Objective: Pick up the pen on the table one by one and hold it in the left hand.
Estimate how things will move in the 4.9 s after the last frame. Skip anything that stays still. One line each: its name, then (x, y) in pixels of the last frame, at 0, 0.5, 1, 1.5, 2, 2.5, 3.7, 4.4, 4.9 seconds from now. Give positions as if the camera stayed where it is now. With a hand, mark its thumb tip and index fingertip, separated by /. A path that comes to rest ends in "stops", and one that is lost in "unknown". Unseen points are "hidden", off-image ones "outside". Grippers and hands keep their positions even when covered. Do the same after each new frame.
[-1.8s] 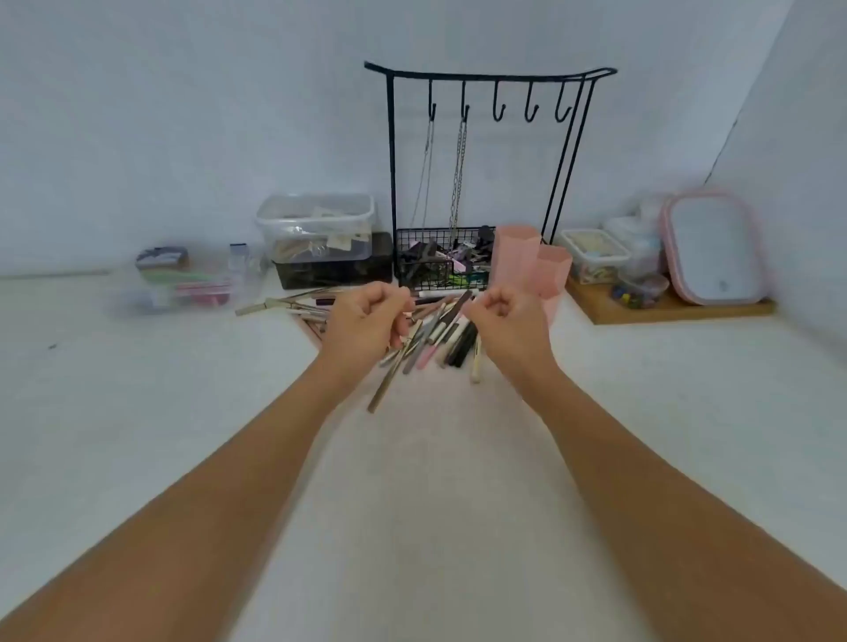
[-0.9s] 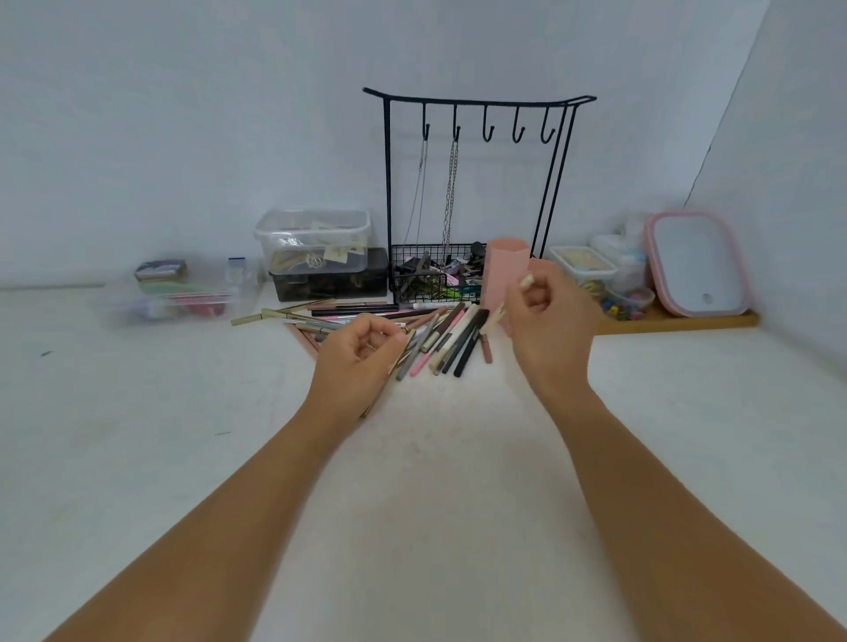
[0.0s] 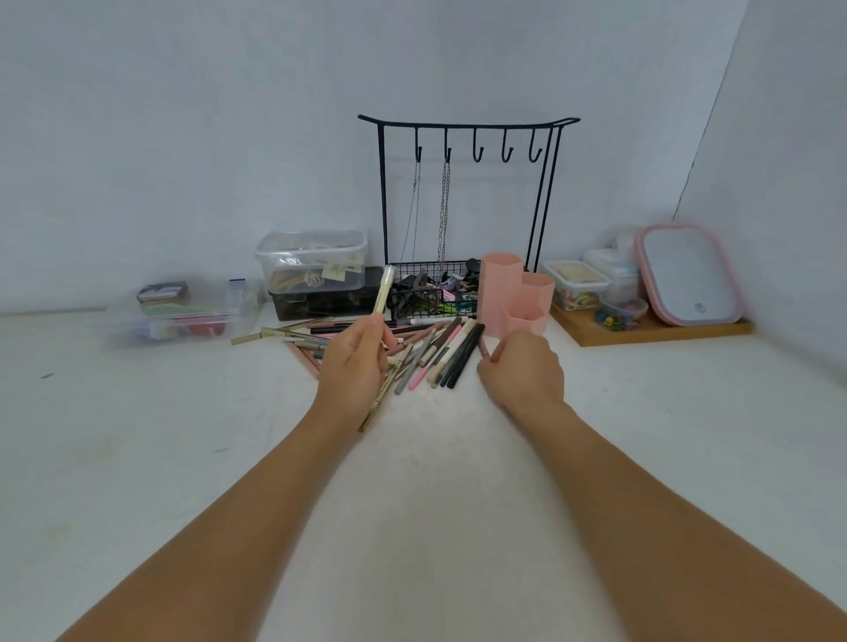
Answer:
cream pen: (380, 303) (391, 301) (423, 333) (377, 307) (375, 303) (352, 290) (356, 303) (367, 308) (366, 309)
rose-brown pen: (484, 351) (452, 298) (418, 297) (386, 297) (383, 295) (359, 282) hidden hidden hidden
black pen: (466, 356) (466, 356) (466, 356) (479, 361) (479, 328) (411, 310) (364, 286) (377, 293) (374, 295)
dark green pencil: (458, 357) (458, 357) (458, 357) (458, 357) (458, 357) (458, 357) (452, 366) (467, 360) (480, 339)
left hand: (375, 317)/(393, 349) (387, 317)/(411, 334) (439, 357)/(448, 353) (391, 315)/(407, 337) (389, 310)/(400, 338) (376, 293)/(374, 326) (386, 305)/(370, 343) (400, 321)/(389, 350) (399, 320)/(388, 349)
right hand: (484, 360)/(497, 363) (503, 282)/(492, 287) (438, 327)/(441, 313) (483, 349)/(505, 364) (483, 334)/(486, 352) (447, 326)/(438, 320) (448, 364)/(451, 350) (462, 366)/(485, 371) (483, 357)/(499, 367)

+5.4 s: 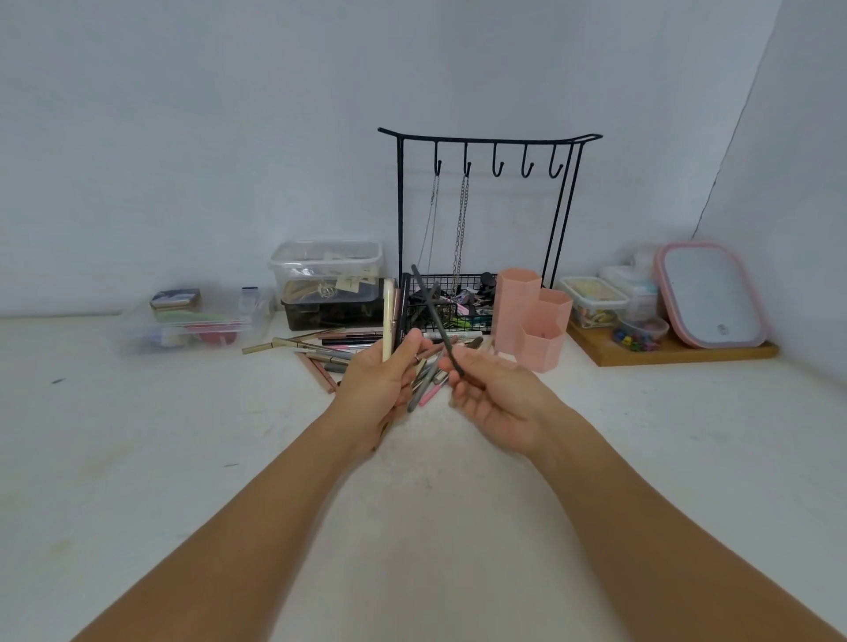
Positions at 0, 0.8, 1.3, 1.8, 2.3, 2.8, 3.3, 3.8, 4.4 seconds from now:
cream pen: (388, 326) (430, 344) (373, 315) (379, 319) (430, 339) (385, 323) (379, 321) (375, 321) (369, 317)
black pen: (398, 314) (447, 339) (380, 301) (388, 306) hidden hidden hidden hidden hidden
dark green pencil: (438, 323) (455, 350) (424, 331) (396, 313) (447, 332) (394, 316) (390, 315) (386, 309) (378, 308)
thin lilac pen: (481, 391) (481, 391) (491, 382) (512, 358) (469, 337) (401, 314) (398, 309) (394, 304) (385, 309)
ivory pen with beige cap: (468, 380) (468, 380) (468, 380) (468, 380) (468, 380) (468, 380) (497, 358) (457, 310) (397, 314)
left hand: (416, 330)/(431, 347) (456, 369)/(451, 389) (401, 327)/(388, 359) (405, 335)/(397, 363) (458, 353)/(442, 388) (415, 340)/(426, 346) (408, 329)/(395, 364) (409, 326)/(418, 339) (405, 332)/(408, 352)
right hand: (448, 355)/(438, 356) (467, 327)/(465, 335) (462, 384)/(505, 388) (537, 348)/(544, 351) (478, 310)/(477, 324) (464, 373)/(455, 366) (498, 379)/(510, 384) (474, 348)/(464, 352) (447, 364)/(440, 358)

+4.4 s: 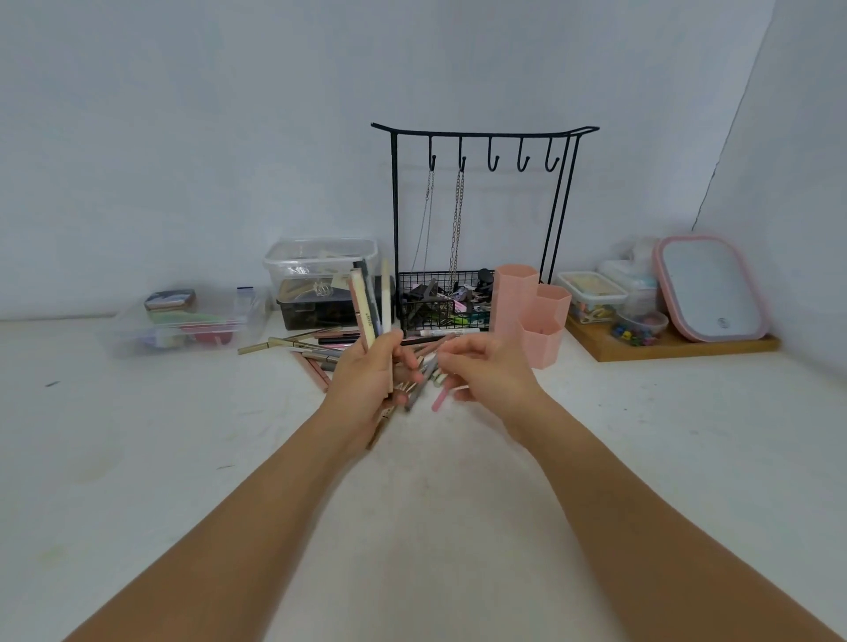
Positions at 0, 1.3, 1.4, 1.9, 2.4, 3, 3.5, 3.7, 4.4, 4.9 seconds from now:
cream pen: (364, 315) (353, 319) (354, 320) (406, 334) (352, 318) (404, 327) (389, 324) (367, 318) (367, 320) (336, 311)
rose-brown pen: hidden hidden hidden (399, 323) (395, 324) (391, 326) (381, 320) (354, 316) (359, 319) hidden
dark green pencil: (372, 304) (363, 303) (362, 305) (418, 323) hidden hidden hidden hidden hidden hidden
ivory pen with beige cap: (386, 310) (369, 301) (367, 300) (425, 303) (363, 299) (421, 293) hidden hidden hidden hidden
white pen with gray cap: hidden (451, 316) (449, 336) (425, 342) (363, 316) (414, 331) (397, 327) (375, 320) (377, 320) (347, 308)
pink and silver pen: (445, 393) (445, 393) (445, 393) (445, 393) (450, 393) (450, 337) (401, 320) (378, 305) (384, 305) (345, 289)
gray pen: (421, 384) (421, 384) (421, 384) (421, 384) (421, 384) (421, 384) (421, 384) (421, 384) (446, 330) (416, 338)
left hand: (402, 329)/(405, 349) (392, 323)/(405, 341) (394, 323)/(412, 341) (447, 357)/(427, 372) (399, 329)/(381, 357) (445, 349)/(425, 370) (423, 352)/(414, 357) (398, 343)/(385, 347) (408, 330)/(388, 357) (381, 308)/(386, 330)
right hand: (444, 361)/(437, 355) (477, 310)/(479, 304) (477, 308)/(473, 311) (440, 331)/(429, 330) (450, 393)/(440, 389) (463, 307)/(454, 315) (450, 348)/(438, 336) (425, 380)/(417, 371) (437, 350)/(444, 335) (438, 347)/(433, 348)

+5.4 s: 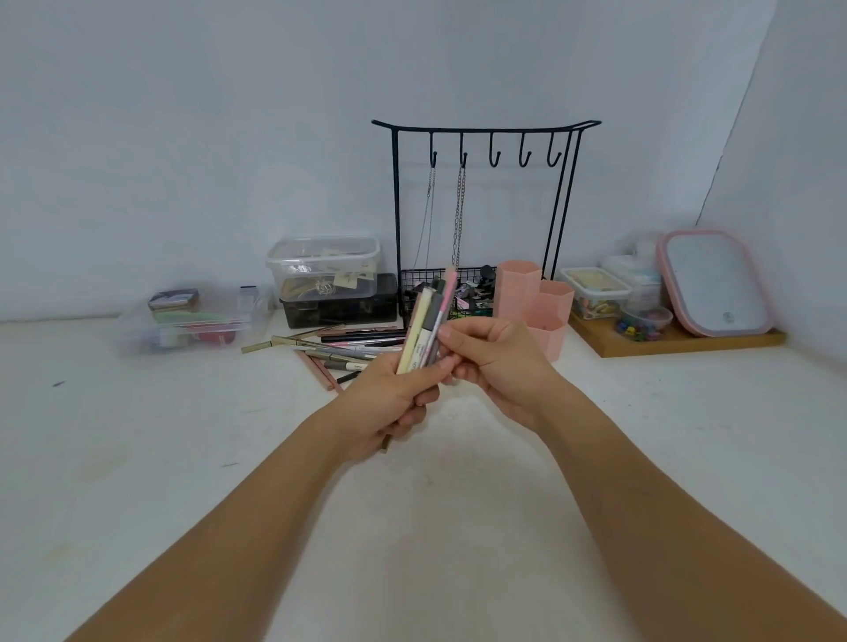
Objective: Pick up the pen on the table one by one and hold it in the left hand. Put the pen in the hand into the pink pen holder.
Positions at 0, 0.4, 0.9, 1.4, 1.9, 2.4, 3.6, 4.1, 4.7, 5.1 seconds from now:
pink pen holder: (533, 306) (533, 306) (533, 306) (533, 306) (533, 306) (533, 306) (533, 306) (533, 306) (495, 312) (516, 335)
cream pen: (414, 334) (361, 317) (361, 318) (383, 322) (395, 326) (371, 320) (402, 326) (374, 312) (394, 319) (456, 358)
rose-brown pen: hidden hidden hidden hidden hidden (364, 317) (396, 320) (365, 312) (385, 315) (448, 342)
white pen with gray cap: (425, 336) (373, 317) (372, 318) (393, 323) (406, 330) (382, 322) (413, 333) (385, 317) (405, 324) hidden
pink and silver pen: (441, 315) (379, 307) (381, 300) (404, 308) (418, 308) (389, 301) (424, 309) (378, 266) (408, 272) hidden
gray pen: (435, 344) (385, 306) (386, 309) hidden hidden hidden hidden hidden hidden hidden
brown pen with silver cap: (458, 364) (458, 364) (465, 384) (441, 343) (419, 325) (390, 318) hidden hidden hidden hidden
black pen with gold cap: (453, 361) (453, 361) (453, 361) (453, 361) (458, 362) (462, 363) (426, 342) (391, 332) (410, 337) (441, 355)
left hand: (452, 359)/(445, 375) (416, 339)/(396, 366) (414, 335)/(397, 365) (443, 342)/(428, 366) (443, 369)/(427, 383) (423, 335)/(405, 358) (458, 366)/(433, 370) (427, 338)/(410, 350) (441, 351)/(420, 363) (467, 396)/(471, 380)
right hand: (438, 334)/(428, 337) (474, 375)/(457, 366) (471, 384)/(452, 380) (455, 319)/(451, 315) (441, 327)/(431, 315) (480, 376)/(448, 369) (434, 324)/(431, 317) (501, 333)/(500, 308) (480, 324)/(483, 331) (428, 319)/(434, 344)

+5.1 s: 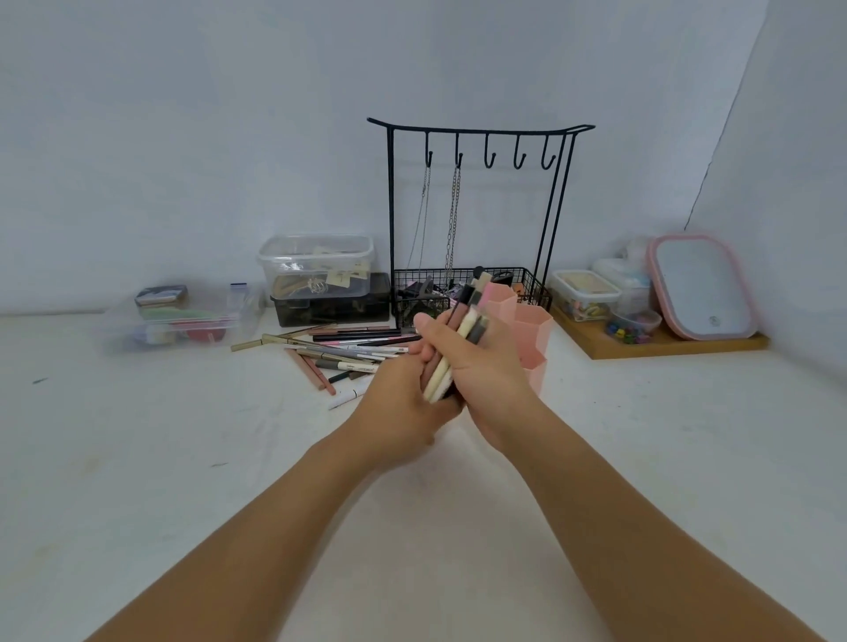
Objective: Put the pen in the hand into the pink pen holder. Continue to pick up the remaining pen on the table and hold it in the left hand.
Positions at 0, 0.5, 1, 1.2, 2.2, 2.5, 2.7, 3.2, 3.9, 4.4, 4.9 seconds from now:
pink pen holder: (519, 331) (519, 331) (519, 331) (519, 331) (518, 322) (499, 315) stops
cream pen: (450, 357) (461, 367) (579, 273) (557, 277) (559, 294) stops
rose-brown pen: (442, 342) (452, 367) (588, 257) (562, 261) (554, 281) stops
black pen with gold cap: (437, 354) (476, 378) (580, 285) (557, 290) hidden hidden hidden hidden hidden hidden hidden
white pen with clear cap: (442, 328) (442, 328) (442, 328) (442, 328) (442, 328) (442, 328) (442, 328) (442, 328) (423, 331) (369, 305) (272, 305)
left hand: (460, 396)/(465, 379) (429, 370)/(433, 354) (423, 367)/(430, 359) (420, 367)/(433, 361) (418, 358)/(426, 351) (400, 344)/(406, 336) (381, 339)/(385, 332) (361, 344)/(367, 340) (430, 407)/(402, 364) (390, 328)/(376, 324) (284, 319)/(303, 337)
right hand: (422, 318)/(429, 344) (434, 347)/(438, 356) (576, 234)/(591, 242) (544, 246)/(556, 254) (528, 323)/(536, 302) (574, 278)/(626, 258) (449, 297)/(443, 284) (428, 328)/(435, 331) (424, 332)/(437, 342) (372, 306)/(372, 313) (364, 365)/(382, 361)

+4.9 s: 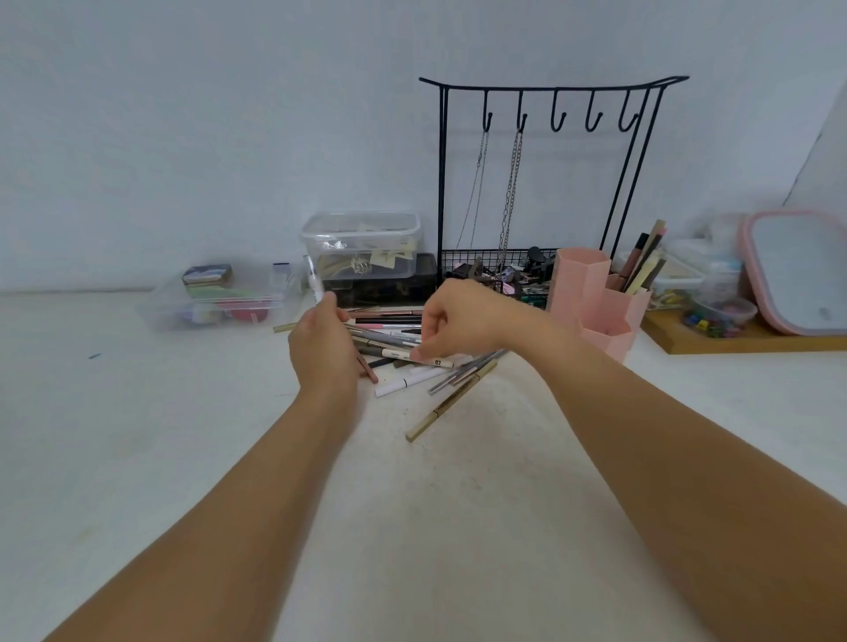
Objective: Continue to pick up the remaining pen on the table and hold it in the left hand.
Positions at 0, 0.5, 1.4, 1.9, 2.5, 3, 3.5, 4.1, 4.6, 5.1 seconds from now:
white pen with clear cap: (316, 285) (319, 292) (367, 300) (366, 305) (356, 302) (364, 303) (358, 305) (356, 309) (350, 309) (322, 302)
white pen with gray cap: (404, 355) (405, 345) (377, 289) (367, 293) (363, 289) (372, 285) (362, 289) hidden hidden hidden
thin silver pencil: (462, 372) (462, 372) (462, 372) (461, 368) (444, 289) (377, 277) (367, 275) (364, 275) (363, 277) (330, 276)
thin gray pencil: (479, 365) (479, 365) (479, 365) (479, 365) (479, 365) (479, 365) (483, 361) (429, 302) (373, 285) (337, 285)
left hand: (326, 301)/(347, 321) (343, 300)/(353, 319) (389, 301)/(394, 305) (379, 301)/(390, 322) (395, 290)/(388, 313) (393, 297)/(403, 311) (385, 295)/(382, 321) (408, 286)/(391, 322) (388, 276)/(417, 323) (371, 291)/(362, 321)
right hand: (410, 353)/(429, 349) (428, 354)/(443, 358) (454, 331)/(445, 320) (504, 358)/(490, 351) (475, 319)/(474, 310) (398, 339)/(401, 341) (511, 361)/(496, 353) (444, 315)/(439, 315) (391, 330)/(391, 334) (423, 368)/(415, 352)

